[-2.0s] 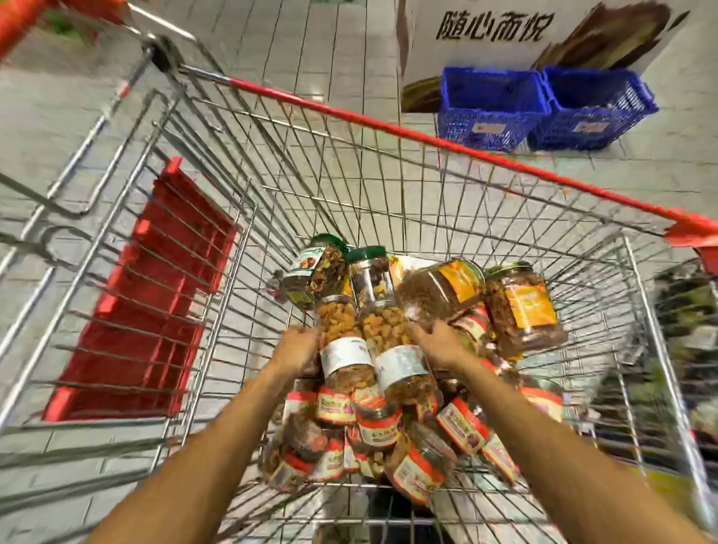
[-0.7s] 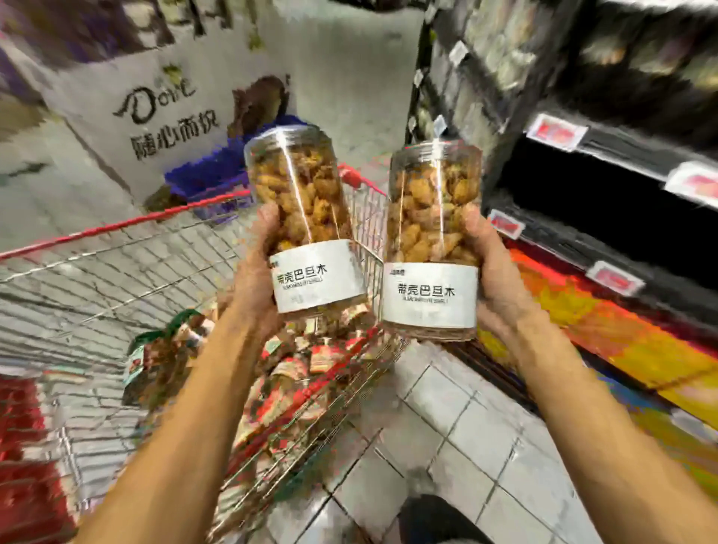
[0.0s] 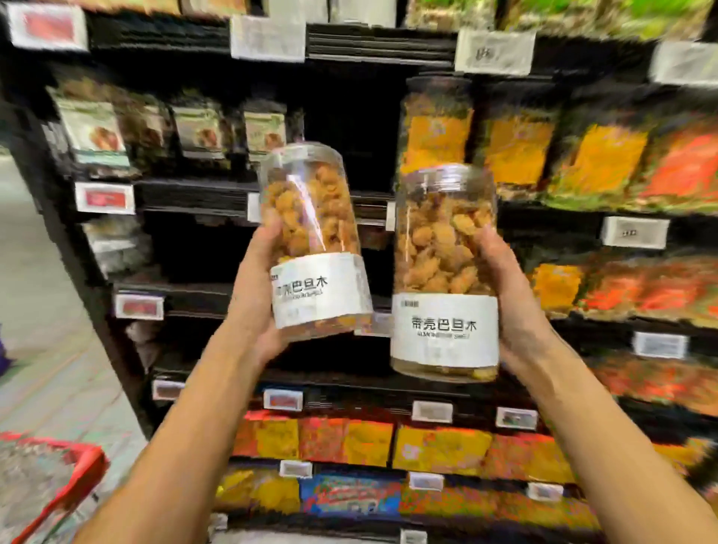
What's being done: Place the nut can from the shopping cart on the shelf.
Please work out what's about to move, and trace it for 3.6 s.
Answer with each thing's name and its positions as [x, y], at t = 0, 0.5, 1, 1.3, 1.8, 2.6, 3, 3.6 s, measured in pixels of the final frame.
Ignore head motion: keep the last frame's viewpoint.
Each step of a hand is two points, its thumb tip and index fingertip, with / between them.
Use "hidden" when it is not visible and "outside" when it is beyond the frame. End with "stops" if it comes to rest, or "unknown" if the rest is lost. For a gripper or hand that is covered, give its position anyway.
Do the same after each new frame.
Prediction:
tall almond jar with white label: [314, 241] [314, 136] [313, 134] [307, 120] [307, 120] [307, 120] [307, 120] [300, 123]
tall almond jar with white label: [445, 273] [381, 165] [377, 150] [380, 143] [378, 138] [367, 132] [366, 131] [358, 128]
left hand: [282, 215]/[329, 220] [306, 99]/[326, 128] [307, 123]/[296, 114] [371, 145]/[364, 137] [386, 137]/[370, 136] [371, 148]/[346, 141] [354, 138]/[371, 146] [271, 112]/[301, 131]
right hand: [472, 223]/[425, 236] [402, 130]/[365, 140] [394, 118]/[361, 130] [393, 110]/[365, 121] [432, 126]/[403, 144] [397, 142]/[368, 170] [395, 143]/[366, 170] [312, 143]/[314, 145]

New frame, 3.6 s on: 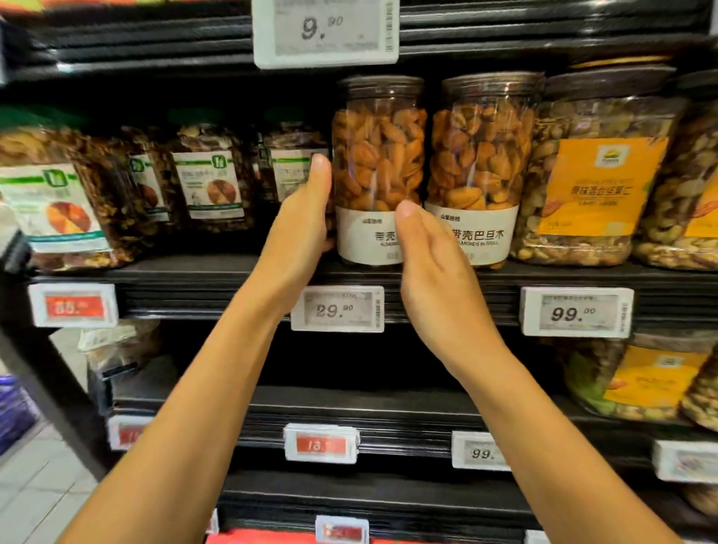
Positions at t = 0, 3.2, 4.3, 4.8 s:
small cashew can with red and yellow label: hidden outside [204, 460] [174, 500]
small cashew can with red and yellow label: hidden outside [244, 499] [210, 508]
left hand: [321, 152]/[371, 179] outside [226, 458]/[192, 437] [194, 510]/[199, 464]
right hand: [401, 204]/[390, 198] outside [268, 470]/[245, 472] [289, 460]/[261, 449]

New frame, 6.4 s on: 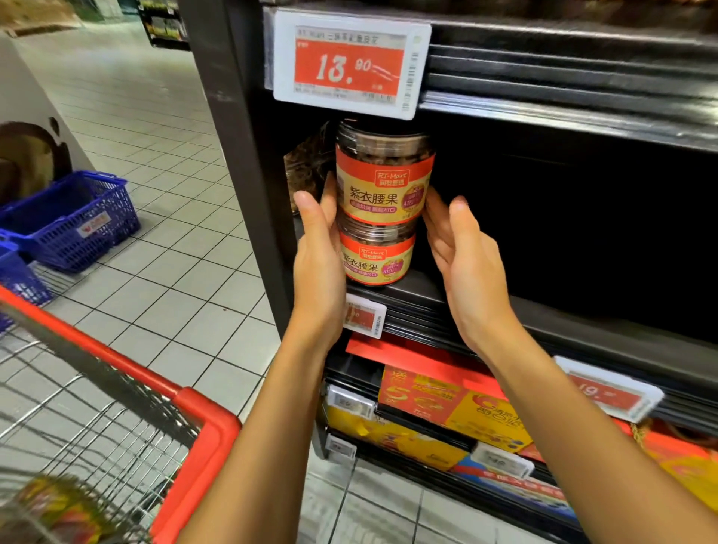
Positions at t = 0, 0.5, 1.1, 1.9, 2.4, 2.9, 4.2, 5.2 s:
small cashew can with red and yellow label: hidden hidden hidden hidden hidden hidden [461, 248] [469, 276]
small cashew can with red and yellow label: hidden hidden hidden outside outside hidden [608, 264] [495, 195]
left hand: [311, 194]/[344, 180] outside unknown
right hand: [445, 206]/[412, 187] [300, 405]/[240, 436] unknown

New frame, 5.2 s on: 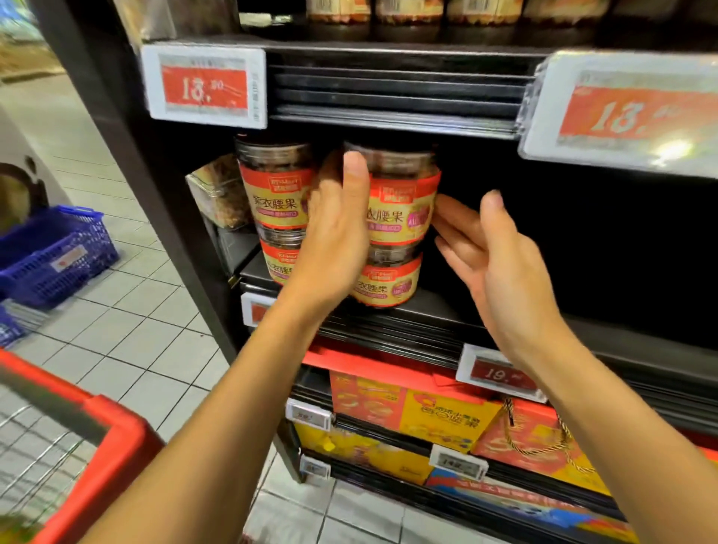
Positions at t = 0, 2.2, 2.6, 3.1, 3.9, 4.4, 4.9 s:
small cashew can with red and yellow label: hidden outside outside outside hidden [491, 275] [485, 261]
small cashew can with red and yellow label: hidden outside outside outside outside [663, 327] [630, 295]
left hand: [358, 151]/[374, 173] outside outside outside unknown
right hand: [479, 197]/[431, 199] outside outside outside outside/[518, 457] outside/[663, 281] outside/[644, 258]

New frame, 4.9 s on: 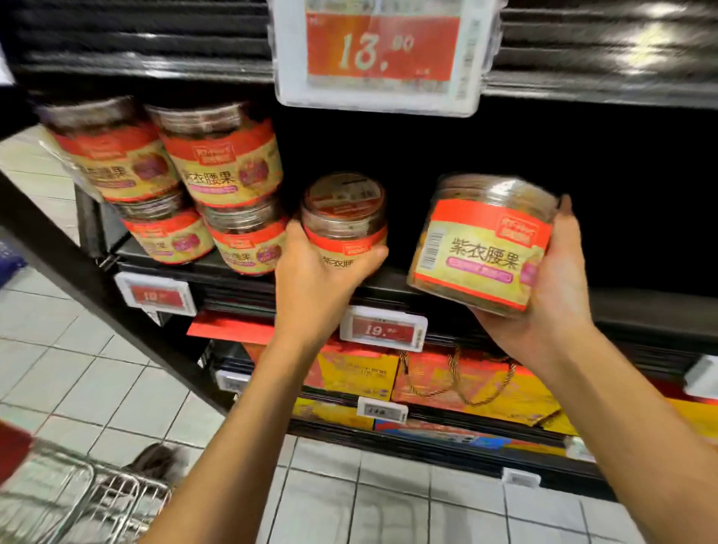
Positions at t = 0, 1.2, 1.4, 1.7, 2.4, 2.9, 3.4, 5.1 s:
small cashew can with red and yellow label: [344, 220] [334, 268] [341, 256] [330, 242] stops
small cashew can with red and yellow label: [482, 243] [342, 174] [327, 162] stops
left hand: [376, 251]/[313, 221] [258, 173]/[322, 157] [278, 202]/[308, 161] [279, 229]/[268, 186] unknown
right hand: [554, 199]/[479, 205] [420, 182]/[364, 171] [416, 189]/[370, 176] [384, 187]/[350, 173] unknown

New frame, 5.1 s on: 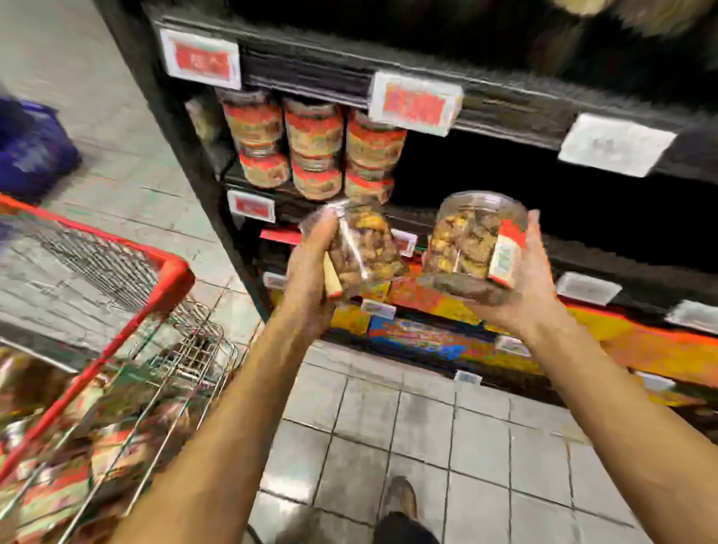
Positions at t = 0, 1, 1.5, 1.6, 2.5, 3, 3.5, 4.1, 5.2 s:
small cashew can with red and yellow label: [357, 247] [435, 206] [435, 206] [435, 206] [431, 201] [420, 199] hidden hidden hidden
small cashew can with red and yellow label: [476, 246] [506, 205] [454, 161] [450, 156] [442, 155] [442, 155] hidden hidden hidden
left hand: [337, 217]/[366, 229] [415, 202]/[416, 189] [417, 132]/[414, 131] [416, 125]/[425, 119] [399, 190]/[414, 182] [386, 235]/[393, 227] outside outside outside
right hand: [534, 212]/[455, 223] [557, 174]/[508, 174] [505, 149]/[485, 144] [496, 137]/[479, 134] [479, 174]/[461, 160] [465, 206]/[449, 202] outside outside outside

